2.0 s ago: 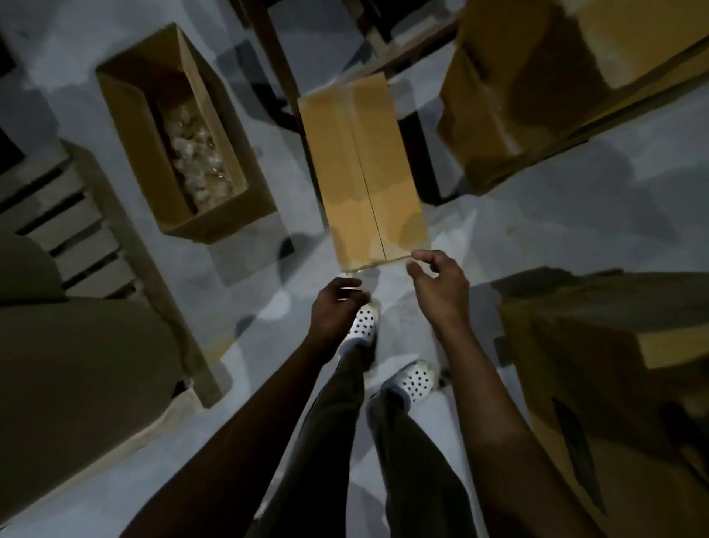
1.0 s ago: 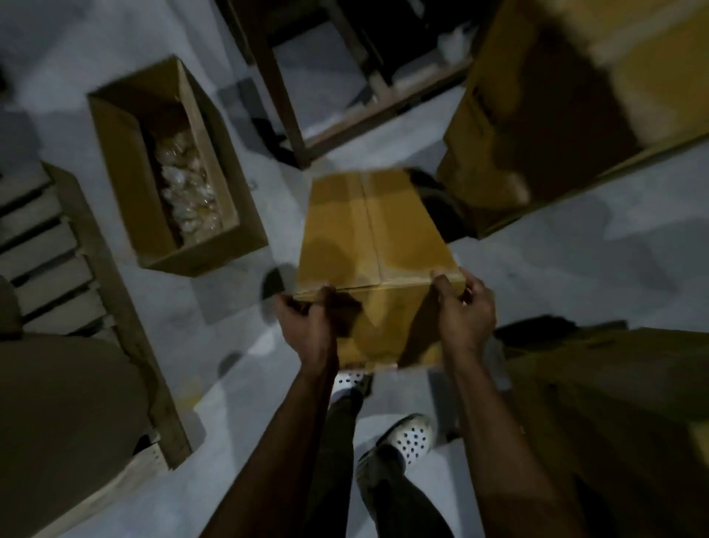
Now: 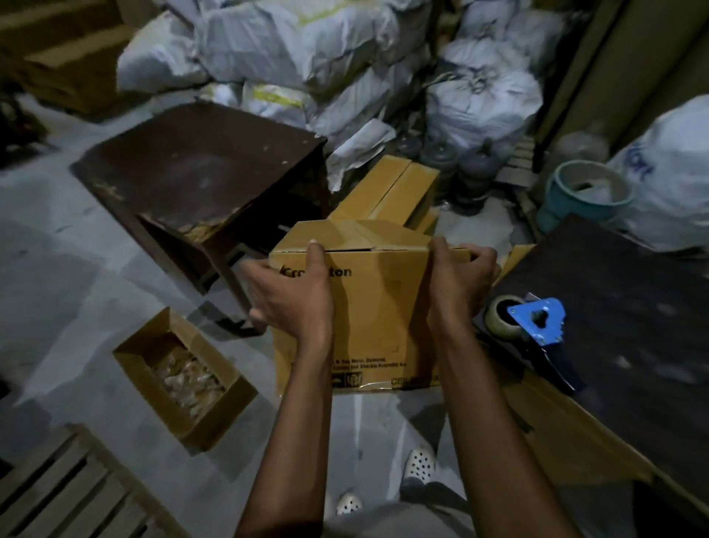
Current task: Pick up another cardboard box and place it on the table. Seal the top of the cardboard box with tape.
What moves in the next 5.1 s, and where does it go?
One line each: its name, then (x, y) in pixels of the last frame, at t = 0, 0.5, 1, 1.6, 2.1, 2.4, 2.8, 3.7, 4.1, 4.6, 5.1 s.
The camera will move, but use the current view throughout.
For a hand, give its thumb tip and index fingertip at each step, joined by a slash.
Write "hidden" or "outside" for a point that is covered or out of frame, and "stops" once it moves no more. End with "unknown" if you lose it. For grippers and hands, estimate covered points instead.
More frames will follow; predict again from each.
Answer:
brown Crompton cardboard box: (371, 302) (532, 275) outside outside outside stops
blue tape dispenser with tape roll: (535, 329) (535, 329) (535, 329) (535, 329) (540, 327) (535, 325) (573, 322) (650, 361) (685, 389) outside outside
left hand: (309, 242)/(274, 267) (497, 215)/(435, 226) outside outside (604, 377)/(611, 383) (583, 381)/(591, 382) (599, 406)/(576, 376) (596, 304)/(601, 337) (615, 316)/(622, 354) (623, 345)/(649, 353) outside
right hand: (439, 235)/(463, 244) (680, 280)/outside outside outside (692, 385)/(691, 386) (638, 388)/(631, 382) (563, 349)/(564, 350) (596, 400)/(607, 386) (617, 431)/(634, 420) (684, 424)/(700, 466) outside

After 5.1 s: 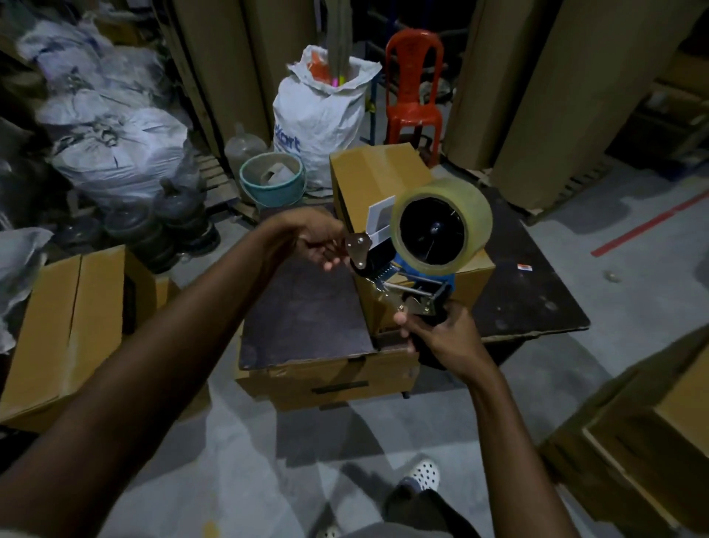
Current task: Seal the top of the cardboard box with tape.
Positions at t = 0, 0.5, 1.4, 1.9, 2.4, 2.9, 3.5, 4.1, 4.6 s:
blue tape dispenser with tape roll: (418, 270) (477, 208) (452, 178) (440, 172) (427, 175) (402, 141) (395, 142) (391, 143) (389, 143)
left hand: (344, 249)/(348, 256) (401, 204)/(403, 200) (393, 165)/(389, 168) (395, 154)/(385, 158) (387, 119)/(380, 123) (373, 133)/(372, 133) (369, 154)/(371, 154) (375, 140)/(364, 157) (371, 163)/(381, 157)
right hand: (397, 314)/(407, 322) (453, 255)/(476, 277) (440, 234)/(465, 249) (437, 235)/(455, 238) (415, 228)/(424, 233) (396, 184)/(403, 194) (394, 185)/(400, 191) stops

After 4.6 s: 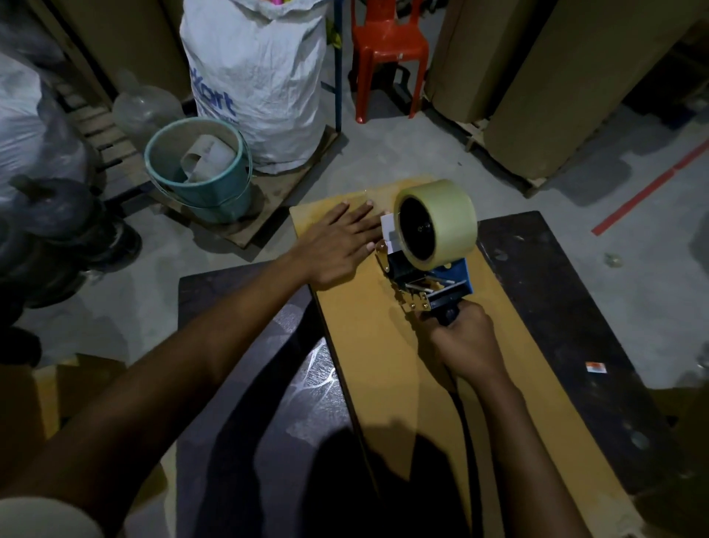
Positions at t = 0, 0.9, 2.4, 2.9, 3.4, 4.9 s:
blue tape dispenser with tape roll: (428, 261) (438, 288) (497, 399) (496, 409) (498, 410) (550, 500)
left hand: (372, 242)/(386, 220) (376, 241)/(392, 223) (397, 291)/(413, 272) (410, 314)/(427, 291) (428, 372)/(433, 344) (467, 457)/(476, 424)
right hand: (421, 315)/(429, 325) (433, 345)/(445, 358) (478, 470)/(493, 472) (482, 480)/(495, 489) (483, 476)/(501, 495) outside

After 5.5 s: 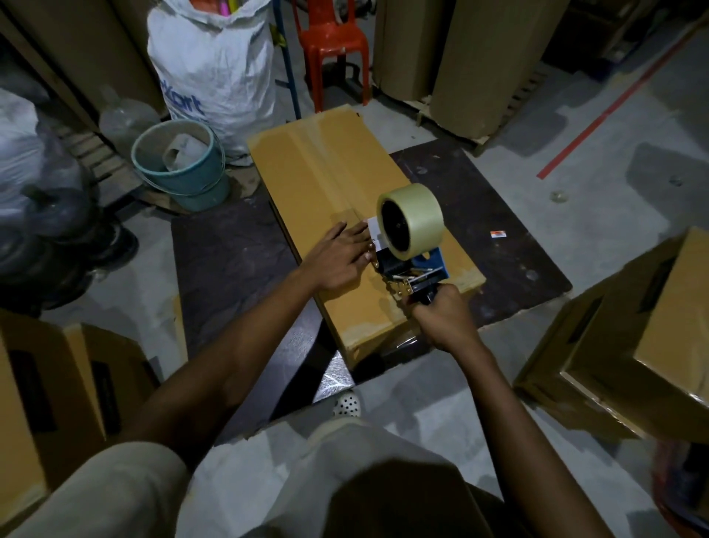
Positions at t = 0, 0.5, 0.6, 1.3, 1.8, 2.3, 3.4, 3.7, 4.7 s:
blue tape dispenser with tape roll: (409, 251) (404, 255) (415, 268) (423, 272) (442, 298) (442, 299) (469, 344) (479, 352) (515, 344)
left hand: (368, 251)/(372, 246) (368, 254)/(373, 247) (368, 254)/(376, 244) (367, 254)/(375, 243) (378, 267)/(388, 248) (400, 335)/(396, 284) (397, 335)/(428, 300) (405, 320)/(427, 290) (426, 321)/(436, 284)
right hand: (406, 303)/(419, 311) (411, 310)/(426, 320) (420, 323)/(437, 337) (424, 331)/(444, 347) (449, 360)/(460, 366) (449, 364)/(461, 372) (473, 414)/(481, 422) (475, 417)/(488, 436) (505, 392)/(505, 403)

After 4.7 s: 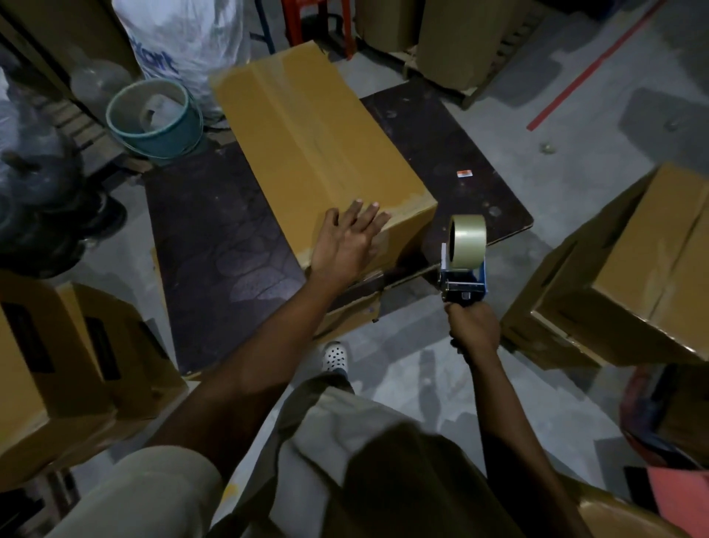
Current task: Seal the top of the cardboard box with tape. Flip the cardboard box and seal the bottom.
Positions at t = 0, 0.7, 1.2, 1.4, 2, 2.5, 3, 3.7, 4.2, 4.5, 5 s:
brown Crompton cardboard box: (321, 164) (321, 164) (321, 164) (321, 164) (321, 164) (316, 142) (297, 177) (289, 167) stops
blue tape dispenser with tape roll: (464, 264) (455, 196) stops
left hand: (376, 242)/(384, 206) (342, 166)/(349, 184) (289, 105)/(290, 103) (278, 90)/(274, 83) (278, 40)/(268, 58) (239, 54)/(226, 76) (181, 152)/(153, 161) (370, 179)/(358, 160) (383, 173)/(362, 154) (403, 191)/(402, 170) (401, 240)/(409, 238)
right hand: (450, 304)/(451, 315) (455, 220)/(462, 219) (294, 134)/(298, 108) (283, 120)/(285, 92) (269, 115)/(282, 100) (316, 160)/(321, 149) (355, 173)/(360, 162) (375, 187)/(370, 175) (385, 178)/(371, 159) (438, 178)/(443, 166) (423, 220)/(427, 225)

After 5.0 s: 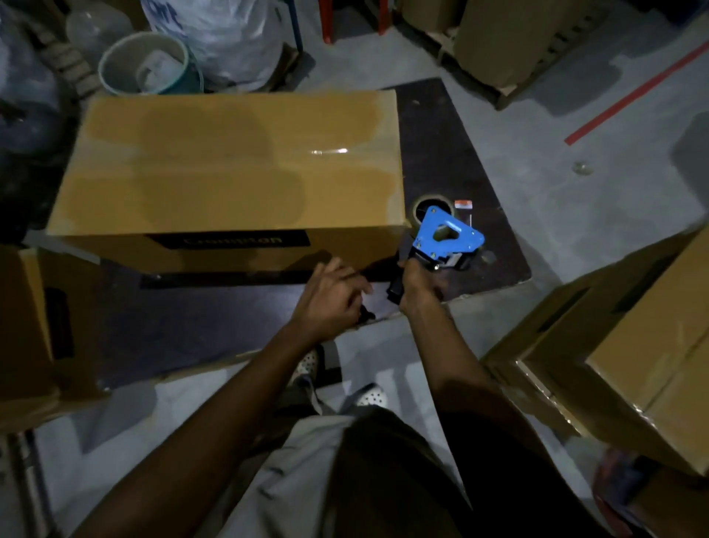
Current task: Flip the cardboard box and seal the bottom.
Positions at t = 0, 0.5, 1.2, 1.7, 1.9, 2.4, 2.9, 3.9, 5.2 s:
blue tape dispenser with tape roll: (443, 237) (464, 247) (291, 464) outside outside outside (251, 505) (277, 467) (351, 492)
left hand: (354, 297)/(365, 295) (376, 337)/(385, 337) (192, 429)/(247, 434) outside outside outside (176, 534)/(202, 529) (135, 448)/(151, 463) (232, 452)/(237, 463)
right hand: (398, 262)/(404, 266) (445, 258)/(422, 275) outside/(267, 522) outside outside outside outside outside outside

